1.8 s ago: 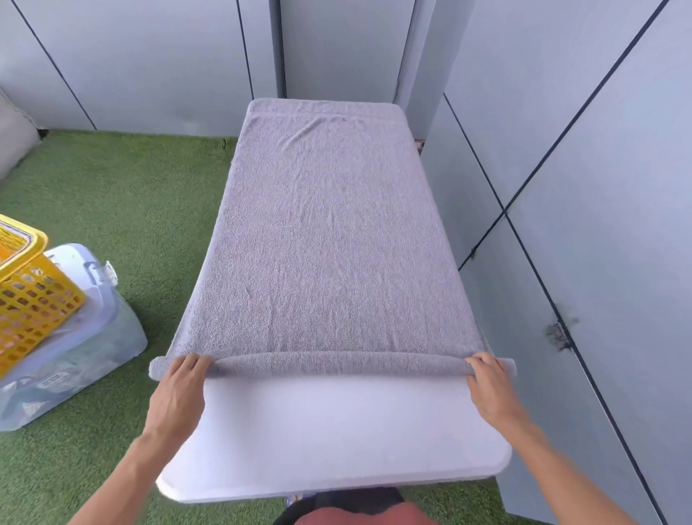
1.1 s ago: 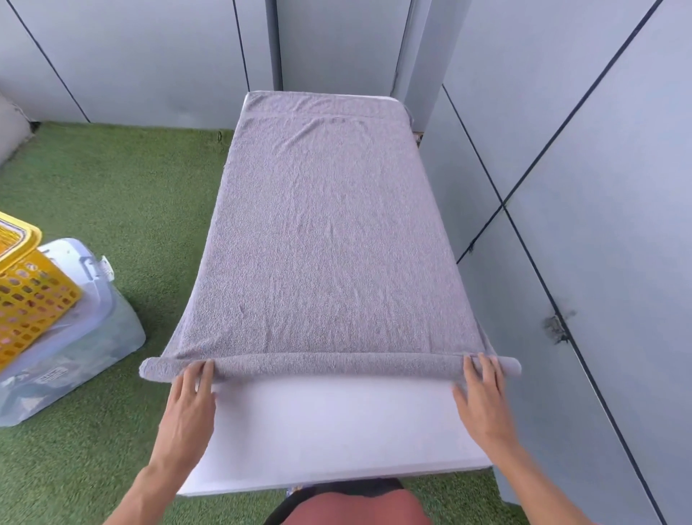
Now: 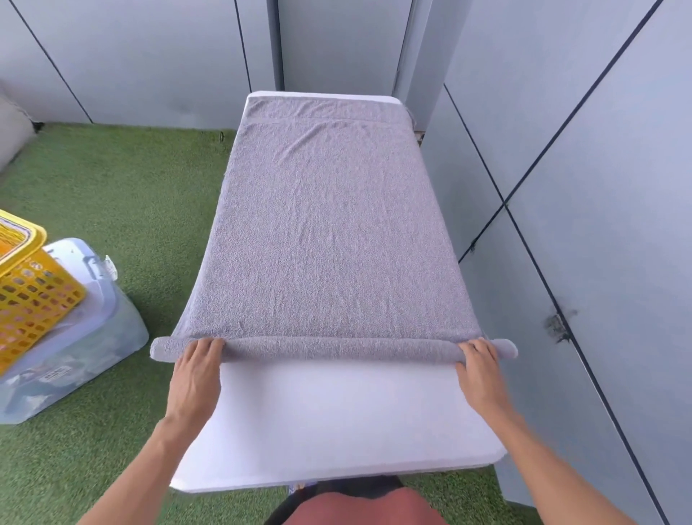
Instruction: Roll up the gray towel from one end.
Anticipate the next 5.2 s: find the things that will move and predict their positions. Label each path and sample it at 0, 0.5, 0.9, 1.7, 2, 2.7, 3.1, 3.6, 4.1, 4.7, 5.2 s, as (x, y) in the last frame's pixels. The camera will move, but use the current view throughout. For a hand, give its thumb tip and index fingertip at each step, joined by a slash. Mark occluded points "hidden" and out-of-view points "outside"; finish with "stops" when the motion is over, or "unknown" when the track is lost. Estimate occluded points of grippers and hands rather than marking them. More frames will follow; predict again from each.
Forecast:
large gray towel: (328, 233) (327, 240) (329, 239) (328, 244) (330, 252) (329, 247) (326, 253) (329, 252) (330, 259) (329, 270) (330, 262)
left hand: (207, 376)/(218, 353) (204, 355)/(211, 348) (213, 383)/(222, 355) (221, 390)/(221, 357) (204, 368)/(221, 361) (212, 375)/(223, 349) (211, 356)/(218, 341) (223, 379)/(226, 356) (223, 361)/(222, 358) (212, 367)/(231, 354) (227, 386)/(228, 350)
right hand: (464, 373)/(463, 356) (472, 369)/(468, 357) (464, 373)/(458, 353) (455, 378)/(457, 347) (460, 374)/(460, 364) (451, 370)/(454, 352) (464, 362)/(466, 349) (455, 369)/(449, 346) (441, 370)/(447, 359) (459, 379)/(447, 369) (446, 384)/(449, 356)

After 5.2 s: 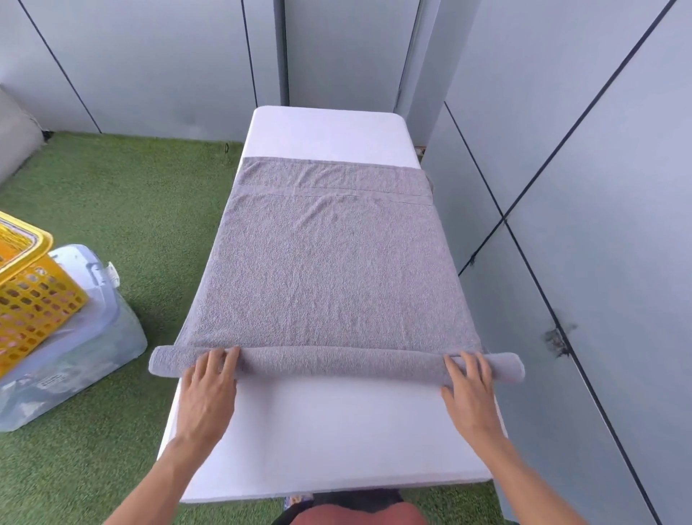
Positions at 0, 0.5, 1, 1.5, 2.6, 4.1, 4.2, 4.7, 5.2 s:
large gray towel: (333, 273) (330, 277) (333, 275) (331, 284) (334, 289) (334, 302) (334, 302) (336, 307) (335, 310)
left hand: (227, 395)/(230, 358) (220, 358)/(227, 343) (220, 377)/(236, 351) (222, 364)/(231, 354) (238, 398)/(235, 353) (235, 386)/(237, 363) (234, 375)/(237, 355) (249, 381)/(242, 348) (234, 350)/(239, 336)
right hand: (446, 396)/(449, 368) (448, 371)/(455, 353) (442, 384)/(451, 360) (455, 366)/(458, 359) (440, 395)/(449, 358) (430, 384)/(441, 355) (437, 389)/(443, 355) (441, 400)/(444, 369) (448, 360)/(457, 338)

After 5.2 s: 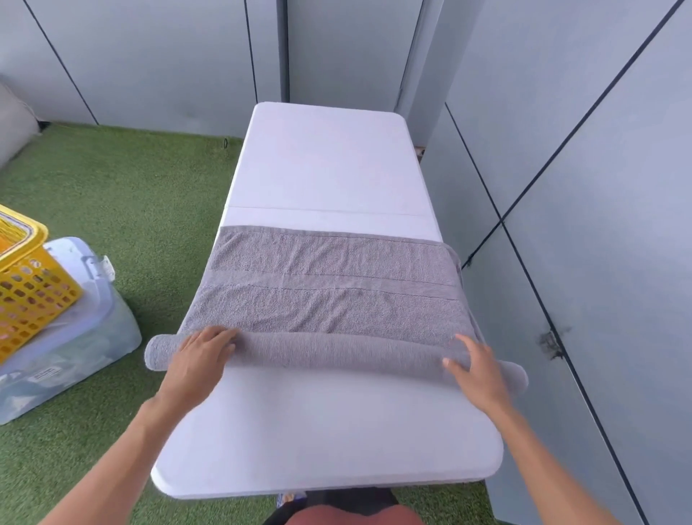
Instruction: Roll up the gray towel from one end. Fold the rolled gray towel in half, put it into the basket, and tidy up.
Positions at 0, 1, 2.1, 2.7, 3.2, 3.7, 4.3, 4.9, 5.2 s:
large gray towel: (333, 308) (333, 318) (333, 342) (333, 363) (333, 372) (335, 361) (340, 354) (356, 363) (355, 361)
left hand: (231, 346)/(236, 332) (233, 378)/(245, 339) (238, 362)/(237, 343) (236, 372)/(242, 347) (234, 384)/(245, 355) (229, 380)/(237, 344) (327, 353)/(309, 364) (348, 376)/(331, 384) (345, 377)/(325, 385)
right hand: (444, 360)/(453, 339) (430, 376)/(435, 345) (427, 362)/(429, 341) (427, 377)/(425, 359) (422, 397)/(418, 375) (435, 376)/(438, 349) (355, 345)/(369, 345) (347, 415)/(388, 348) (325, 413)/(386, 350)

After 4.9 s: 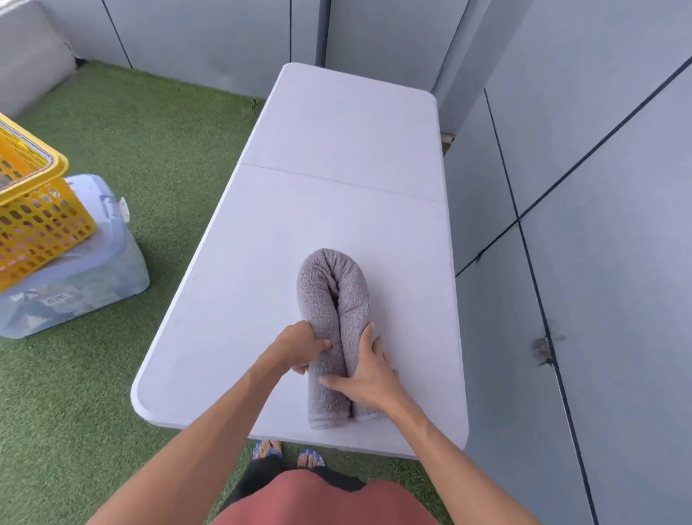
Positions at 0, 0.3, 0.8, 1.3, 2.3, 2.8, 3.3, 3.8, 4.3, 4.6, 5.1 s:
large gray towel: (336, 330) (336, 329) (207, 300) outside outside outside outside hidden hidden hidden hidden
rolled gray towel with loose corner: hidden hidden hidden (48, 190) (48, 190) (48, 190) (48, 190) (48, 190) (48, 190) (7, 213) (19, 220)
left hand: (327, 342)/(310, 347) (324, 343)/(305, 347) (193, 309)/(171, 306) outside outside outside outside outside outside outside (1, 203)/outside
right hand: (318, 376)/(371, 322) (298, 372)/(369, 324) (195, 336)/(242, 284) outside outside outside outside outside outside outside (23, 197)/(28, 190)

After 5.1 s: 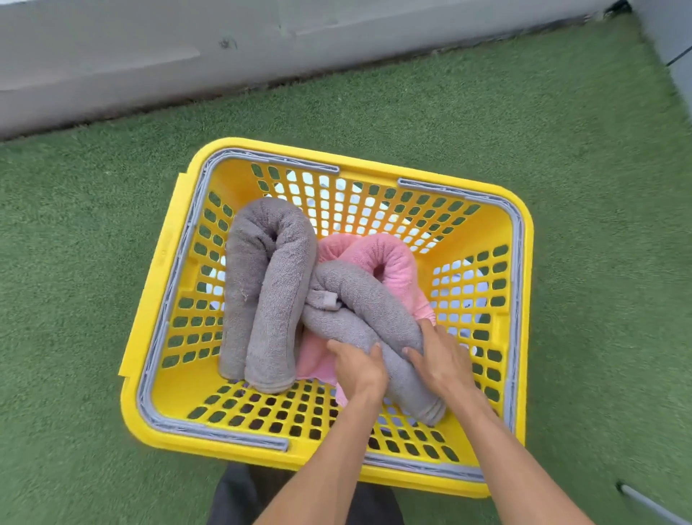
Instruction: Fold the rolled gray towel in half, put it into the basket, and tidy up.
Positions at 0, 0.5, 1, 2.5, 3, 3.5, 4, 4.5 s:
rolled gray towel with loose corner: (370, 330) (397, 341) (371, 301) (284, 275) stops
rolled pink towel: (387, 271) (387, 271) hidden (393, 300) (393, 305) (389, 311) (388, 322) (413, 339)
left hand: (377, 343)/(346, 346) (396, 337)/(376, 334) (349, 315)/(338, 291) (356, 273)/(336, 252) (398, 322)/(366, 319) (398, 328)/(360, 346) (375, 334)/(342, 333) (401, 348)/(367, 332)
right hand: (404, 346)/(418, 325) (441, 333)/(448, 321) (405, 341)/(408, 342) (430, 312)/(445, 277) (416, 299)/(430, 265) (390, 311)/(420, 280) (390, 315)/(433, 297) (422, 336)/(458, 315)

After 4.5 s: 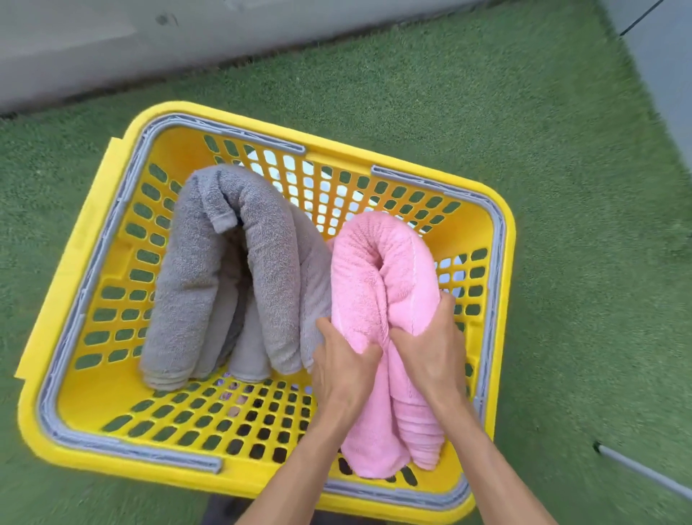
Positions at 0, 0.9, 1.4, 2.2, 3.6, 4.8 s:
rolled gray towel with loose corner: (225, 271) (225, 271) (258, 275) stops
rolled pink towel: (385, 330) (392, 317) (385, 317) (384, 307) (373, 304) (377, 308)
left hand: (374, 340)/(336, 326) (383, 322)/(353, 318) (332, 296)/(355, 254) (352, 308)/(344, 307) (369, 326)/(333, 311) (267, 320)/(262, 305)
right hand: (396, 325)/(433, 299) (389, 324)/(436, 304) (381, 325)/(418, 288) (376, 331)/(382, 291) (377, 316)/(424, 285) (310, 318)/(333, 281)

